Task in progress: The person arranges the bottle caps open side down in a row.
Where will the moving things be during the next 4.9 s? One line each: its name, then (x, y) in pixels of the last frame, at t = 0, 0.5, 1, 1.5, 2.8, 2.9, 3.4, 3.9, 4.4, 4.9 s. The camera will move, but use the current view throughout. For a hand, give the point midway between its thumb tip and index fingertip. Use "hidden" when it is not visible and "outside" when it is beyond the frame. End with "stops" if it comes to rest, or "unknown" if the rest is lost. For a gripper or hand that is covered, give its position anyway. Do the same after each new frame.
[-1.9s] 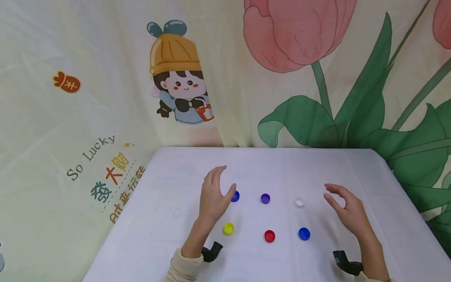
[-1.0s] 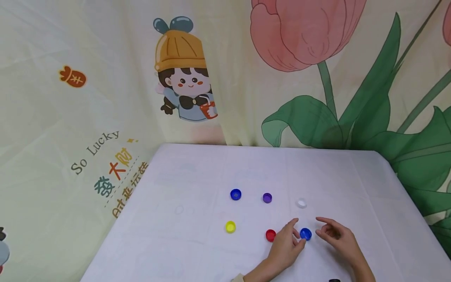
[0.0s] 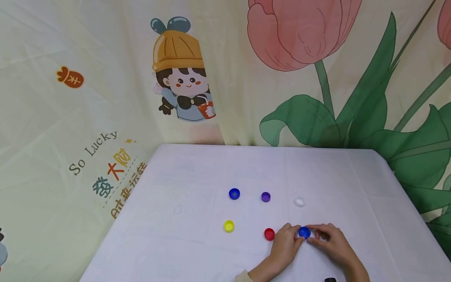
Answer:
blue bottle cap: (304, 233) (306, 227) (307, 217) (303, 216) (301, 218) (301, 217) (305, 220) stops
left hand: (290, 230) (291, 225) (291, 214) (287, 213) (285, 214) (286, 214) (289, 217) stops
right hand: (293, 231) (295, 225) (296, 215) (292, 214) (290, 218) (291, 219) (294, 215) stops

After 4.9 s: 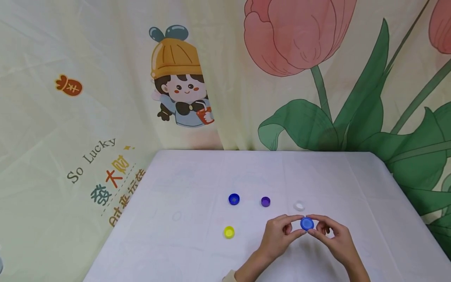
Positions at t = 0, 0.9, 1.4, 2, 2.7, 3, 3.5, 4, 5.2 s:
blue bottle cap: (307, 224) (305, 231) stops
red bottle cap: (269, 239) (269, 239) (269, 239) (269, 239) (269, 239) (269, 239) (269, 239) (268, 238) (273, 227)
left hand: (292, 222) (290, 229) (290, 233) (284, 223) (253, 221) (252, 226) (253, 233) (254, 235) (259, 224)
right hand: (295, 221) (294, 229) (293, 233) (293, 224) (266, 224) (262, 230) (258, 236) (258, 237) (263, 225)

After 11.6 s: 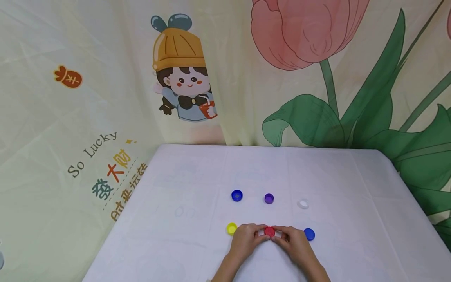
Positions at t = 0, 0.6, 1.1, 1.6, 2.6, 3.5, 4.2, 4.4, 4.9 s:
yellow bottle cap: (232, 229) (232, 229) (232, 229) (232, 229) (232, 230) (246, 219) (254, 217) stops
left hand: (256, 228) (250, 221) (221, 213) (218, 223) (218, 227) (232, 216) (238, 213) stops
right hand: (259, 230) (258, 226) (242, 221) (222, 224) (222, 229) (237, 217) (244, 215) stops

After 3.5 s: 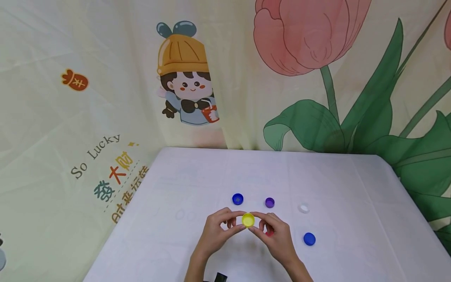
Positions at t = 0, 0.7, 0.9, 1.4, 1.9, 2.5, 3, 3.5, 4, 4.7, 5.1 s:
yellow bottle cap: (248, 220) (255, 219) (255, 220) (256, 219) (259, 220) (260, 224) (260, 222) (258, 220) (249, 218) (233, 223) (232, 227)
left hand: (233, 218) (240, 215) (241, 217) (241, 216) (244, 217) (246, 220) (245, 218) (243, 218) (234, 216) (220, 222) (219, 226)
right hand: (239, 219) (245, 217) (245, 217) (247, 218) (251, 218) (251, 219) (250, 218) (248, 218) (240, 217) (222, 221) (222, 225)

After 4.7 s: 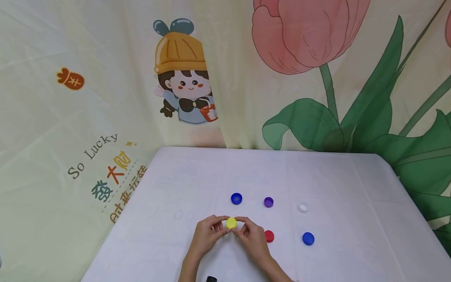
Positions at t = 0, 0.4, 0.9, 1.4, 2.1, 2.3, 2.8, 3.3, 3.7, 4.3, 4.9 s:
dark blue bottle cap: (237, 199) (237, 199) (237, 199) (237, 199) (237, 199) (237, 199) (236, 199) (239, 191) (245, 192) (254, 203) (256, 206)
left hand: (218, 222) (217, 226) (218, 228) (211, 227) (217, 193) (219, 194) (221, 198) (224, 191) (230, 192) (239, 202) (240, 204)
right hand: (221, 221) (221, 225) (221, 228) (223, 225) (229, 189) (228, 192) (228, 198) (229, 192) (235, 192) (245, 202) (246, 205)

